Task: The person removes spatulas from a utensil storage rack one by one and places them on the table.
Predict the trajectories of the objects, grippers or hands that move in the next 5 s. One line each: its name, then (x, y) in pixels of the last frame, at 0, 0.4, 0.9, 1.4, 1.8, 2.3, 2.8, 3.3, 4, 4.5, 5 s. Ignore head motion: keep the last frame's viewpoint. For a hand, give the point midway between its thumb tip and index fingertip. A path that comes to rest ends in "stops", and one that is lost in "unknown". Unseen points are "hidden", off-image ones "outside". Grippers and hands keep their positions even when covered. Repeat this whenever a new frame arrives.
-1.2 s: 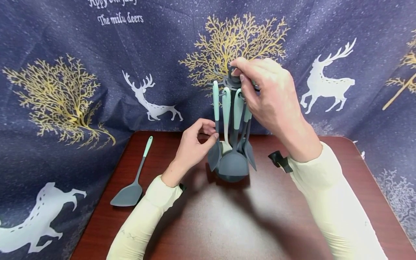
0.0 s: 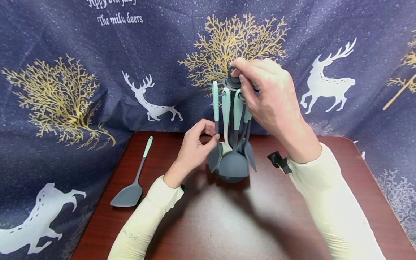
dark gray spatula with mint handle: (217, 129) (216, 129) (215, 129) (214, 128) (212, 128) (211, 128) (208, 128) (205, 130) (198, 133) (192, 135) (187, 139)
left hand: (217, 134) (217, 134) (215, 133) (213, 133) (212, 133) (211, 133) (208, 134) (205, 134) (197, 137) (191, 140) (186, 142)

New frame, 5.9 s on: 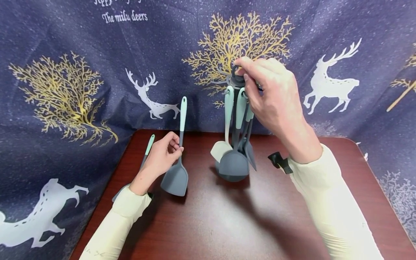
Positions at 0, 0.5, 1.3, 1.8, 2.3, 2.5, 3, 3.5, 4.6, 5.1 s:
dark gray spatula with mint handle: (181, 145) (176, 151) (172, 160) (171, 164) (170, 168) (169, 169) (166, 170) stops
left hand: (179, 146) (175, 151) (171, 159) (169, 163) (169, 166) (168, 166) (165, 167) (165, 167) (163, 167) (162, 167)

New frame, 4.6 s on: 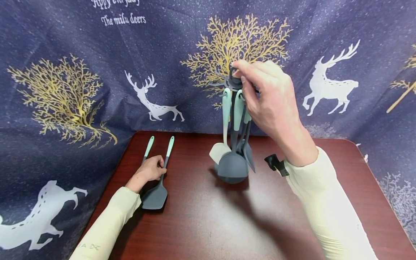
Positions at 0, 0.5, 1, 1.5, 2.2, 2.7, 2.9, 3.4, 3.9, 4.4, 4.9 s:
left hand: (162, 169) (161, 169) (160, 170) (160, 171) (160, 170) (160, 170) (160, 169) (167, 164) (177, 160) (186, 155) (194, 151)

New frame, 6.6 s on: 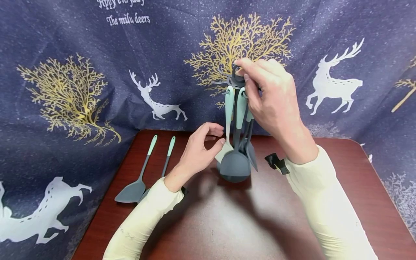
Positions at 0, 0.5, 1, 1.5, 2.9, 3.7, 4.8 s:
white spatula with mint handle: (228, 126) (228, 126) (228, 126) (227, 128) (223, 128) (222, 131) (215, 132)

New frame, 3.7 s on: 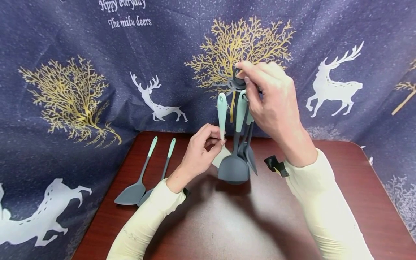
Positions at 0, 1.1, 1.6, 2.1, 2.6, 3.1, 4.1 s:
white spatula with mint handle: (222, 133) (215, 134) (211, 136) (207, 139) (202, 142) (198, 146) (194, 157)
left hand: (224, 139) (217, 140) (213, 141) (208, 143) (202, 146) (197, 149) (194, 158)

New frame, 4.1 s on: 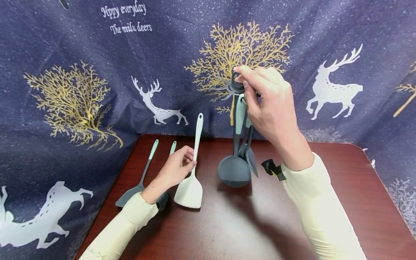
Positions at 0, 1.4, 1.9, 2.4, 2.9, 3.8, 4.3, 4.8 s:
white spatula with mint handle: (194, 160) (190, 172) (189, 174) (188, 175) stops
left hand: (194, 160) (190, 167) (189, 170) (189, 171) stops

